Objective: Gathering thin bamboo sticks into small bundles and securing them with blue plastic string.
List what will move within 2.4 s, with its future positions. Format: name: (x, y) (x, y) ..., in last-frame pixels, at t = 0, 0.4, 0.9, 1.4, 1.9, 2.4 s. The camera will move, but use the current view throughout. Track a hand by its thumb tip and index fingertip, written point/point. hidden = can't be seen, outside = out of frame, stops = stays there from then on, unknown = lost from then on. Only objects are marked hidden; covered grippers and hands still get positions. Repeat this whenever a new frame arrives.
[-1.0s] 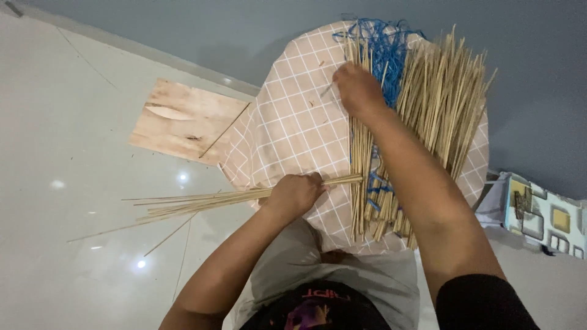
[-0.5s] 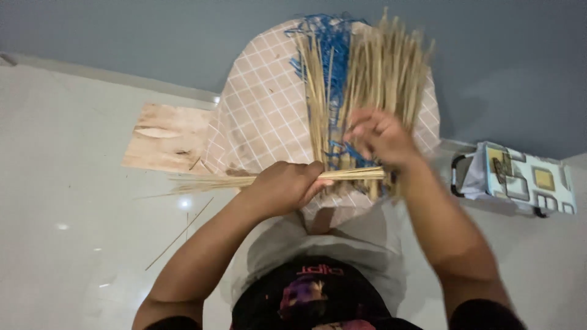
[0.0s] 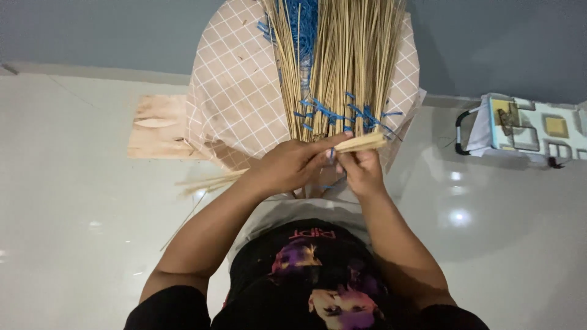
small bundle of thin bamboo sticks: (278, 165) (261, 173) (252, 182) (250, 190) (254, 189) (239, 119)
piece of blue plastic string: (332, 154) (333, 175) (321, 180) (323, 169) (324, 176) hidden
left hand: (324, 156)/(348, 132) (320, 191)/(323, 180) (315, 177)/(321, 162) (318, 179)/(324, 160) (321, 184)/(322, 175) (333, 188)/(333, 179)
right hand: (339, 150)/(336, 150) (375, 187)/(368, 185) (334, 204)/(324, 199) (336, 183)/(329, 174) (333, 178)/(327, 176) (333, 193)/(333, 193)

